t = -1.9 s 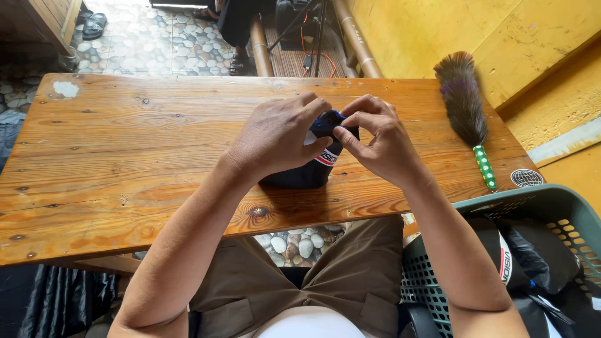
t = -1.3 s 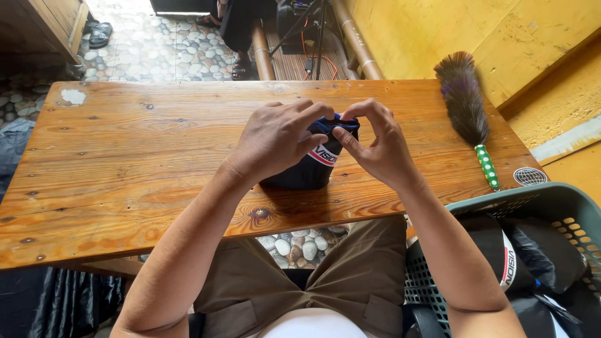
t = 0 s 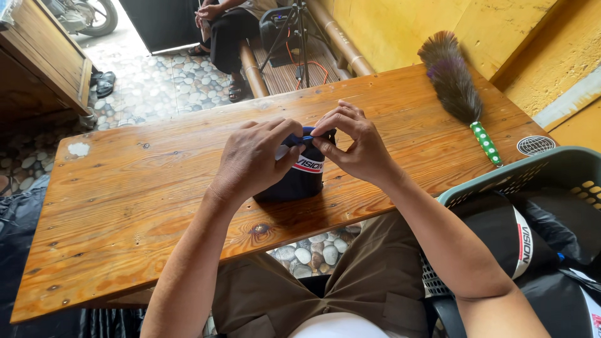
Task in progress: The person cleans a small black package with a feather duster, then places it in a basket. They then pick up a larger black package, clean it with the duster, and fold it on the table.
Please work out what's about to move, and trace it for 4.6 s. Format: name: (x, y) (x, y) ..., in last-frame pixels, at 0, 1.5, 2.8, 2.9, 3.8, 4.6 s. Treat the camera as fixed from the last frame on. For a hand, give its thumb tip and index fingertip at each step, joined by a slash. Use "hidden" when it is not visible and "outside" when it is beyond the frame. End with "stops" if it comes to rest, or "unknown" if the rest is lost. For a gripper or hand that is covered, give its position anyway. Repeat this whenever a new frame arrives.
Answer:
small black VISION pouch: (295, 169) (293, 174) (289, 174) (287, 161) (285, 134) (284, 138)
left hand: (299, 147)/(298, 136) (299, 143)/(299, 124) (300, 141)/(283, 105) (248, 116)/(239, 100) (268, 115)/(259, 119) (262, 116)/(254, 120)
right hand: (313, 142)/(314, 137) (296, 139)/(306, 136) (302, 164)/(299, 134) (311, 151)/(305, 122) (306, 123)/(313, 125) (302, 123)/(306, 123)

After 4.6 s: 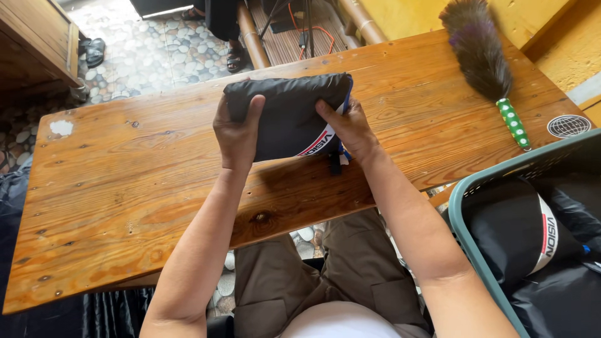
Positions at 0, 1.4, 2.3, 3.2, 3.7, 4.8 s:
small black VISION pouch: (286, 116) (291, 127) (288, 119) (289, 95) (321, 112) (292, 107)
feather duster with green dotted handle: (484, 64) (484, 64) (370, 83) (392, 96) (382, 104) (457, 57)
left hand: (261, 92)/(252, 95) (258, 92)/(257, 99) (219, 91)/(260, 96) (279, 120)/(260, 79) (277, 136)/(308, 120) (252, 92)/(255, 98)
right hand: (307, 99)/(312, 98) (318, 81)/(315, 92) (396, 121)/(400, 95) (427, 136)/(432, 124) (432, 148)/(424, 128) (324, 77)/(325, 82)

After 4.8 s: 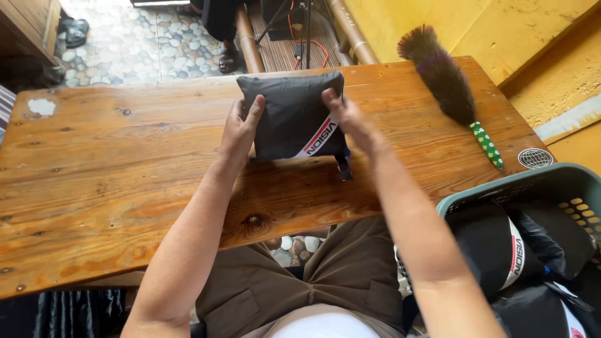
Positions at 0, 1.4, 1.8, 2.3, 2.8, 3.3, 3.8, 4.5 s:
small black VISION pouch: (293, 116) (308, 106) (305, 106) (298, 118) (299, 118) (299, 117) (287, 127) (294, 124)
left hand: (258, 97)/(258, 103) (286, 111)/(285, 108) (280, 110)/(279, 107) (273, 110)/(262, 103) (274, 106)/(259, 84) (294, 115)/(263, 82) (272, 108)/(239, 102) (267, 110)/(253, 110)
right hand: (327, 91)/(326, 97) (339, 85)/(330, 95) (338, 87)/(329, 95) (333, 94)/(337, 86) (332, 95)/(336, 92) (330, 93)/(334, 94) (309, 116)/(318, 98) (321, 107)/(336, 110)

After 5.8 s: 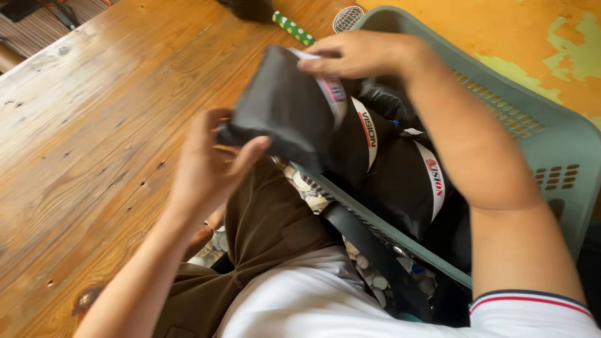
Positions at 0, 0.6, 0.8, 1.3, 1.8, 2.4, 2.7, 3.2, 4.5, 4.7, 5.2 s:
small black VISION pouch: (286, 105) (459, 110) (460, 96) (456, 91) hidden hidden hidden hidden hidden hidden hidden
feather duster with green dotted handle: (254, 9) (254, 9) (254, 9) (254, 9) (254, 9) (194, 0) outside (142, 53) hidden hidden hidden
left hand: (264, 144)/(235, 117) (438, 165)/(443, 122) (449, 181)/(436, 144) (425, 183)/(426, 141) (197, 212)/(174, 180) outside outside outside outside outside outside
right hand: (303, 65)/(300, 60) (473, 111)/(490, 74) (444, 130)/(459, 93) (438, 129)/(454, 94) (345, 66)/(347, 40) (210, 96)/(224, 77) outside (218, 97)/(217, 76) unknown

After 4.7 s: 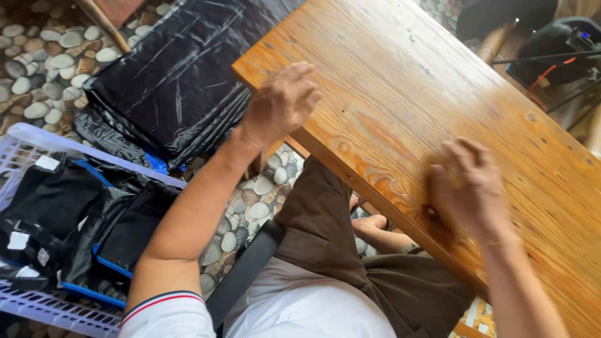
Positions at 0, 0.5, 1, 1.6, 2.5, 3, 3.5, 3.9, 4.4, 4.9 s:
large folded black fabric cover: (178, 80) (188, 69) (196, 65) (200, 60) (132, 121) (127, 103) (387, 104) (533, 173) (570, 182) (558, 179)
left hand: (321, 96)/(316, 89) (207, 136)/(197, 118) (189, 133)/(188, 129) (176, 127)/(172, 148) (3, 154)/outside unknown
right hand: (438, 169)/(449, 144) (265, 164)/(255, 154) (231, 150)/(230, 148) (209, 114)/(205, 118) (240, 110)/(230, 119) (198, 79)/(197, 84) (495, 198)/(496, 195) (598, 310)/(571, 310) outside outside

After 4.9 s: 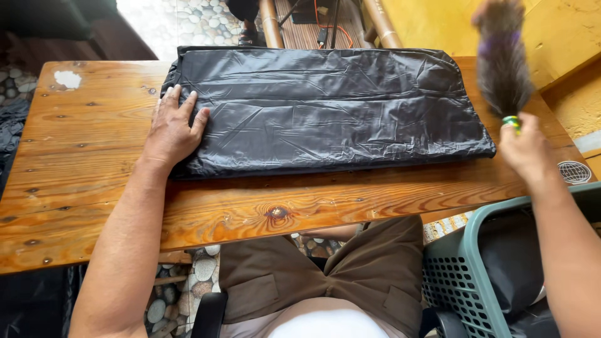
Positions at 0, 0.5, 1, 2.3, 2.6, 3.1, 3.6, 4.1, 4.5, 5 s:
feather duster with green dotted handle: (504, 71) (246, 149) (251, 150) (519, 87) (518, 88) (512, 86) stops
large folded black fabric cover: (324, 113) (337, 113) (333, 112) (312, 118) (313, 117) (313, 120) (311, 125) (311, 125) (319, 28) (325, 121)
left hand: (207, 112)/(195, 93) (201, 104)/(170, 80) (200, 114)/(179, 92) (190, 118)/(167, 100) (182, 119)/(148, 97) (186, 90)/(140, 95) (188, 88)/(180, 89) (173, 79)/(171, 74) (111, 31)/(110, 31) (138, 158)/(171, 139)
right hand: (507, 125)/(520, 116) (319, 215)/(305, 179) (319, 217)/(308, 185) (516, 134)/(528, 121) (524, 141)/(536, 137) (456, 84)/(474, 84) (437, 91)/(440, 87) (442, 94)/(443, 81) (516, 39)/(513, 35) (506, 129)/(534, 124)

